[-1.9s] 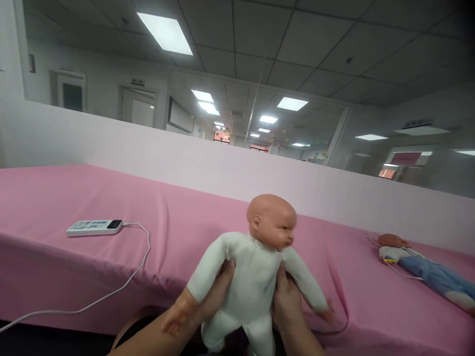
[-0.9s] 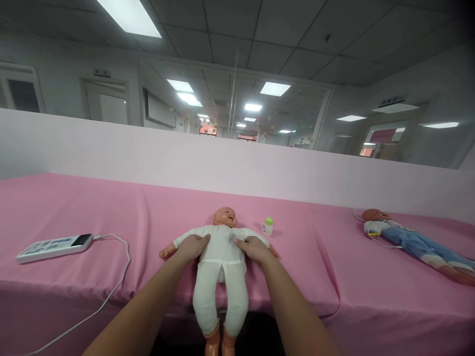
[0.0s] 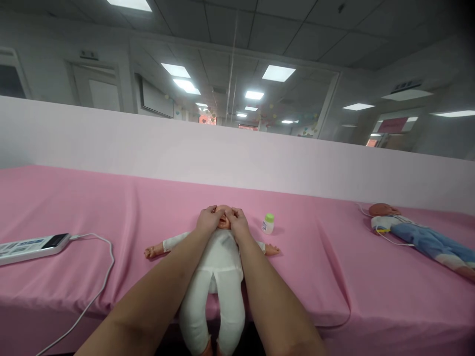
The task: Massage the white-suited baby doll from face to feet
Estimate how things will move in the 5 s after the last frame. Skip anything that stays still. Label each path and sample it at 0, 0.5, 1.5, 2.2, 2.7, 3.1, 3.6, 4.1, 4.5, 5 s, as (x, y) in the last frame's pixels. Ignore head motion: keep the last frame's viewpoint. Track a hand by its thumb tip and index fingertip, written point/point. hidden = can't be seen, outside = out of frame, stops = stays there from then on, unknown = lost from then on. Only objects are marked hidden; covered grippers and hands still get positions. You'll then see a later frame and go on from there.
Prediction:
left hand: (222, 210)/(218, 207) (216, 211)/(217, 207) (213, 210)/(213, 206) (213, 210)/(213, 205) (217, 212)/(213, 205) (212, 211)/(213, 205) (217, 212)/(213, 205) (215, 211)/(213, 205) (214, 210)/(213, 205) (218, 213)/(213, 205)

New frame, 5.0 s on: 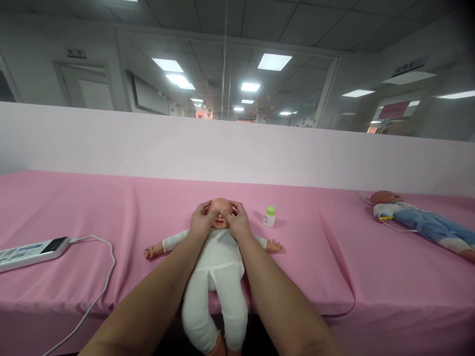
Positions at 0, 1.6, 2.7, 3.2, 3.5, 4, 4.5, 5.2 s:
right hand: (222, 211)/(229, 202) (223, 221)/(226, 209) (227, 217)/(227, 210) (219, 223)/(225, 213) (228, 217)/(228, 211) (218, 224)/(228, 216) (227, 217)/(228, 213) (226, 218)/(227, 211)

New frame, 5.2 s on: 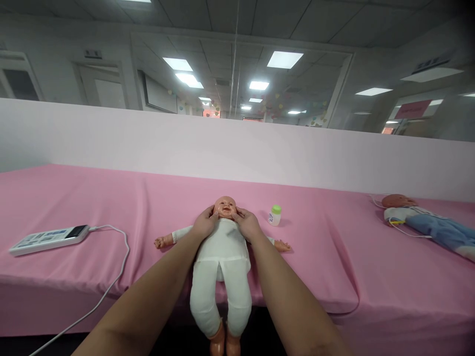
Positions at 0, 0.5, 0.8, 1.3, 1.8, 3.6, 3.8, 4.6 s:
left hand: (218, 211)/(217, 206) (224, 217)/(218, 206) (218, 212)/(216, 206) (226, 217)/(220, 209) (216, 209)/(220, 207) (213, 199)/(223, 197) (194, 214)/(205, 208) (183, 229)/(208, 219)
right hand: (232, 214)/(233, 207) (227, 219)/(233, 209) (232, 214)/(233, 207) (225, 218)/(234, 209) (235, 212)/(234, 209) (221, 251)/(225, 217) (177, 285)/(186, 228) (190, 301)/(198, 239)

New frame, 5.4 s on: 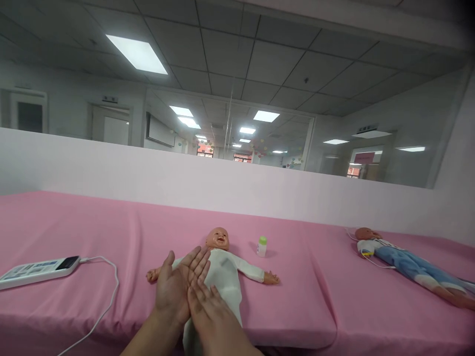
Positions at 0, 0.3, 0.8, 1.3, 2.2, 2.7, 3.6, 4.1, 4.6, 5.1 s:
left hand: (177, 251)/(199, 248) (196, 253)/(215, 252) (205, 318)/(217, 286) (204, 312)/(218, 283) (206, 269)/(207, 254) (210, 267)/(210, 254) (224, 302)/(234, 278) (213, 260)/(214, 250) (211, 261)/(212, 250) (210, 263)/(211, 251)
right hand: outside/(185, 290) (191, 320)/(197, 265) (216, 310)/(209, 284) (229, 261)/(227, 256) (229, 267)/(227, 255) (211, 303)/(207, 275) (236, 257)/(234, 265) (235, 260)/(232, 258) (207, 298)/(205, 269) (231, 260)/(229, 256)

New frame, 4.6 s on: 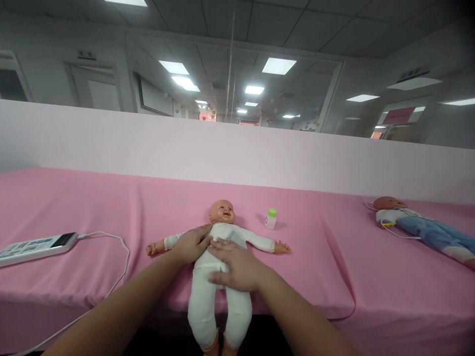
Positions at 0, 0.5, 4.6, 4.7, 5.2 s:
left hand: (213, 237)/(214, 224) (212, 240)/(213, 226) (164, 237)/(163, 232) (165, 238)/(162, 232) (165, 235)/(166, 235)
right hand: (208, 281)/(206, 247) (235, 235)/(233, 230) (281, 238)/(278, 240) (278, 242)/(276, 238) (278, 241)/(277, 246)

